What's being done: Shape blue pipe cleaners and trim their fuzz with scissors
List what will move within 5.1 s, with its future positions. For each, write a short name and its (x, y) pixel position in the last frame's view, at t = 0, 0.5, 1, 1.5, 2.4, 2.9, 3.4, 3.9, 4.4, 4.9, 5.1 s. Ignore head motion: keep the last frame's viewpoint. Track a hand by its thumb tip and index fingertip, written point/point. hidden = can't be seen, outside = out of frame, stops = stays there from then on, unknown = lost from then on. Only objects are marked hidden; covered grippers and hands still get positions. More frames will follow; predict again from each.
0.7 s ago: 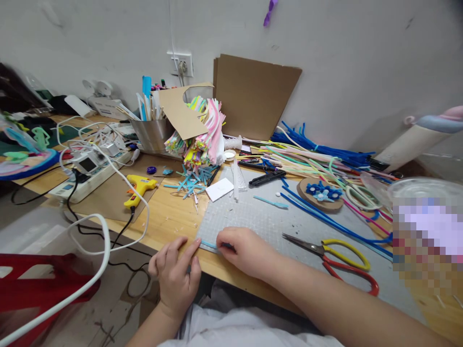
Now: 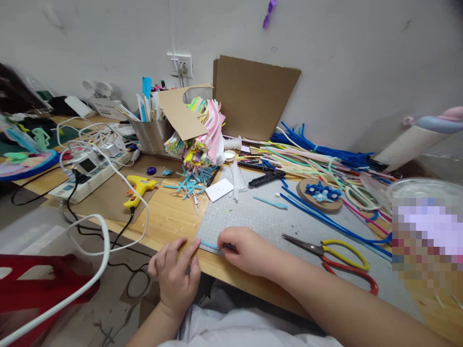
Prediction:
short light blue pipe cleaner: (213, 247) (213, 246) (216, 245) (213, 246) (211, 246) (206, 246) (200, 237) (314, 217) (326, 224) (317, 216) (319, 216)
left hand: (192, 256)/(199, 242) (191, 256)/(199, 242) (192, 256)/(199, 242) (192, 256)/(199, 242) (192, 256)/(199, 242) (192, 257)/(198, 243) (196, 253)/(197, 240) (313, 216)/(313, 214) (336, 215)/(320, 213) (321, 207)/(312, 208) (324, 206)/(313, 208)
right hand: (228, 252)/(222, 256) (226, 252)/(218, 255) (226, 249)/(218, 249) (226, 252)/(221, 256) (224, 251)/(219, 255) (220, 249)/(219, 252) (216, 247)/(217, 252) (317, 217)/(314, 216) (331, 215)/(324, 217) (315, 222)/(312, 219) (318, 219)/(313, 220)

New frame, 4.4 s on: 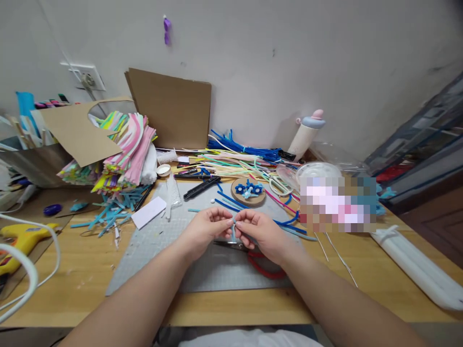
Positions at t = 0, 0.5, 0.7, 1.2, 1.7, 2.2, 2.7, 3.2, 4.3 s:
short light blue pipe cleaner: (234, 231) (229, 224) (229, 224) (229, 219) stops
left hand: (237, 221)/(232, 220) (229, 215)/(224, 217) (229, 214)/(224, 217) (227, 211)/(221, 214) (232, 218)/(229, 223) (230, 214)/(225, 219) (231, 216)/(225, 218) (230, 213)/(225, 220) (229, 218)/(223, 219)
right hand: (234, 222)/(235, 223) (228, 230)/(228, 227) (229, 228)/(228, 228) (230, 223)/(232, 226) (231, 222)/(232, 226) (231, 224)/(231, 227) (232, 225)/(235, 228) (232, 221)/(235, 228) (226, 231)/(231, 228)

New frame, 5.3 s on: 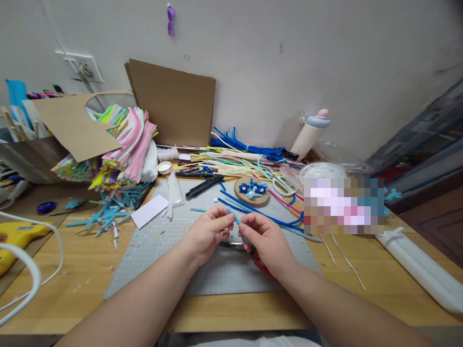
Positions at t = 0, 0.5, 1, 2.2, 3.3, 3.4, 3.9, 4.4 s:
left hand: (237, 216)/(230, 216) (234, 213)/(233, 219) (235, 216)/(237, 220) (238, 217)/(239, 220) (235, 218)/(238, 226) (235, 218)/(238, 226) (235, 220)/(236, 226) (241, 230)/(240, 230)
right hand: (239, 224)/(240, 226) (240, 226)/(245, 229) (243, 225)/(248, 229) (244, 225)/(250, 229) (243, 229)/(249, 233) (243, 229)/(249, 233) (242, 229)/(248, 232) (242, 231)/(244, 234)

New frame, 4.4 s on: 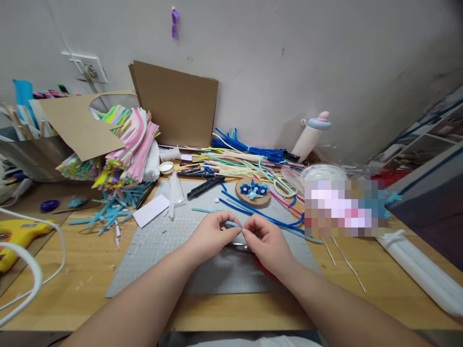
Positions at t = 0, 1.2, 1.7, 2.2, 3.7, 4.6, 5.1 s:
short light blue pipe cleaner: (236, 226) (247, 240) (240, 224) (242, 226) (241, 227) (239, 224) (240, 228)
left hand: (242, 230)/(241, 230) (241, 236)/(237, 239) (238, 228)/(239, 229) (243, 227)/(238, 234) (241, 229)/(239, 231) (242, 227)/(236, 233) (243, 231)/(239, 235)

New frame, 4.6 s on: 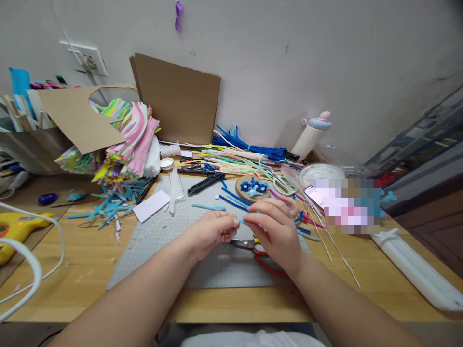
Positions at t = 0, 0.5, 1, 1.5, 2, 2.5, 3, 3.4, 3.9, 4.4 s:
short light blue pipe cleaner: (241, 220) (241, 224) (239, 223) (240, 217) (242, 218) (243, 220) (244, 221) (245, 238) (239, 218) (232, 214)
left hand: (244, 222)/(237, 228) (244, 227)/(241, 231) (237, 225)/(241, 225) (242, 220)/(240, 220) (241, 214)/(238, 211) (239, 214)/(236, 218) (239, 207)/(237, 211) (245, 216)/(240, 225) (240, 211)/(234, 216) (239, 213)/(232, 222)
right hand: (249, 220)/(246, 222) (250, 227)/(244, 229) (242, 227)/(245, 231) (244, 220)/(249, 227) (247, 220)/(251, 228) (247, 224)/(251, 231) (246, 219)/(249, 226) (241, 222)/(243, 228) stops

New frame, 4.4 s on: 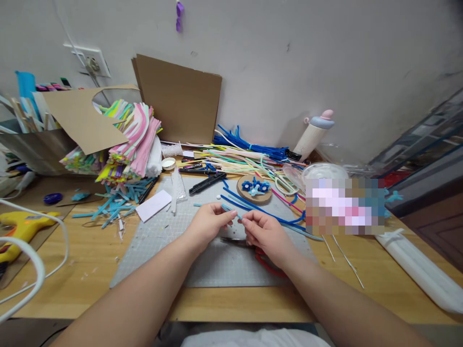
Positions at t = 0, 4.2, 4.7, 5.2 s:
short light blue pipe cleaner: (233, 213) (213, 210) stops
long dark blue pipe cleaner: hidden (191, 268) (220, 268) (219, 274)
right hand: (240, 219)/(241, 225) (200, 272)/(190, 274) (157, 288)/(145, 285) (153, 285)/(137, 284)

